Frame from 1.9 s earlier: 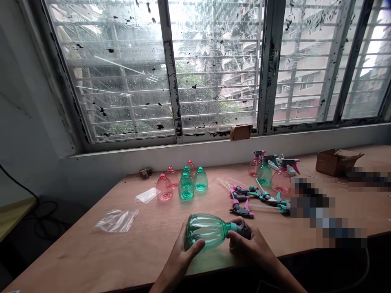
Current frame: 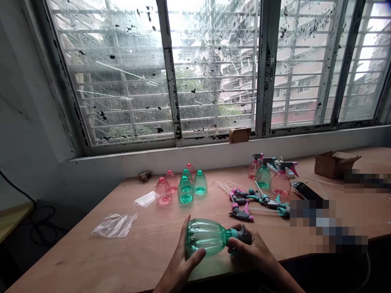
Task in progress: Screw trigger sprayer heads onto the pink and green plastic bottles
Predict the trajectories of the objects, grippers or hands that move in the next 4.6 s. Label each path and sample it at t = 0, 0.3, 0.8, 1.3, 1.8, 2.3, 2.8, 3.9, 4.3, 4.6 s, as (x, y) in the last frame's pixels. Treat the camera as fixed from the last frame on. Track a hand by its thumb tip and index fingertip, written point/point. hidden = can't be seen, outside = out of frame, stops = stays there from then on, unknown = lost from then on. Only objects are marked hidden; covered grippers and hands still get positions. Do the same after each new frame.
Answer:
left hand: (201, 245)/(189, 216) (204, 249)/(191, 214) (201, 242)/(192, 215) (203, 251)/(191, 215) (207, 255)/(193, 217) (208, 254)/(193, 217) (207, 252)/(192, 216) (206, 252)/(196, 217) (205, 250)/(193, 217) (209, 258)/(195, 216)

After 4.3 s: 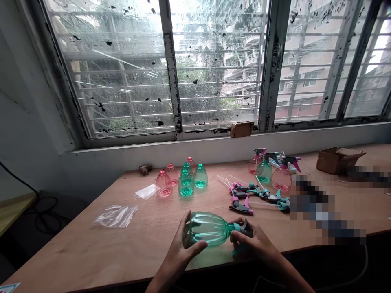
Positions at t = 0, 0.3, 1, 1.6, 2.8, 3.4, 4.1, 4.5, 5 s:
left hand: (204, 242)/(193, 210) (208, 249)/(194, 209) (209, 251)/(193, 208) (205, 246)/(194, 211) (207, 248)/(194, 210) (204, 243)/(196, 211) (209, 252)/(193, 209) (208, 249)/(196, 209) (207, 248)/(195, 209)

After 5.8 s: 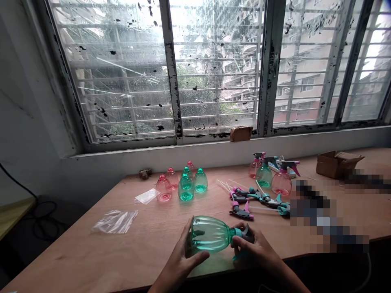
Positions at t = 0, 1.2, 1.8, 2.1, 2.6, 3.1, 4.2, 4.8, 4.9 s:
left hand: (207, 251)/(196, 214) (205, 251)/(196, 216) (208, 255)/(196, 215) (205, 250)/(198, 216) (207, 252)/(197, 217) (210, 261)/(198, 216) (206, 256)/(192, 214) (205, 256)/(196, 218) (207, 259)/(196, 217)

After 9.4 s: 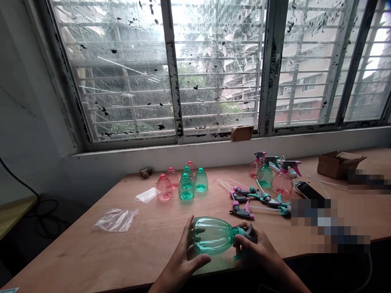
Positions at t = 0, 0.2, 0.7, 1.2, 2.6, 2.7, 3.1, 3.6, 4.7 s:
left hand: (207, 255)/(195, 215) (208, 256)/(196, 215) (208, 255)/(194, 213) (208, 255)/(194, 213) (211, 262)/(196, 215) (208, 258)/(195, 216) (209, 256)/(194, 213) (207, 253)/(195, 214) (205, 250)/(196, 215)

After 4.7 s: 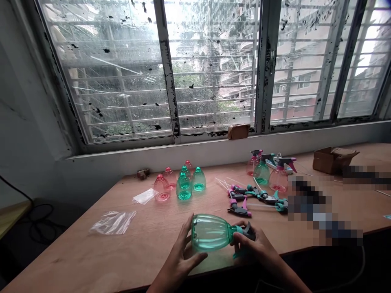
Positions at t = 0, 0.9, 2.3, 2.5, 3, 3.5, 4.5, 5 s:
left hand: (203, 250)/(194, 215) (201, 246)/(193, 216) (203, 248)/(195, 222) (202, 248)/(191, 215) (202, 248)/(193, 217) (200, 246)/(193, 217) stops

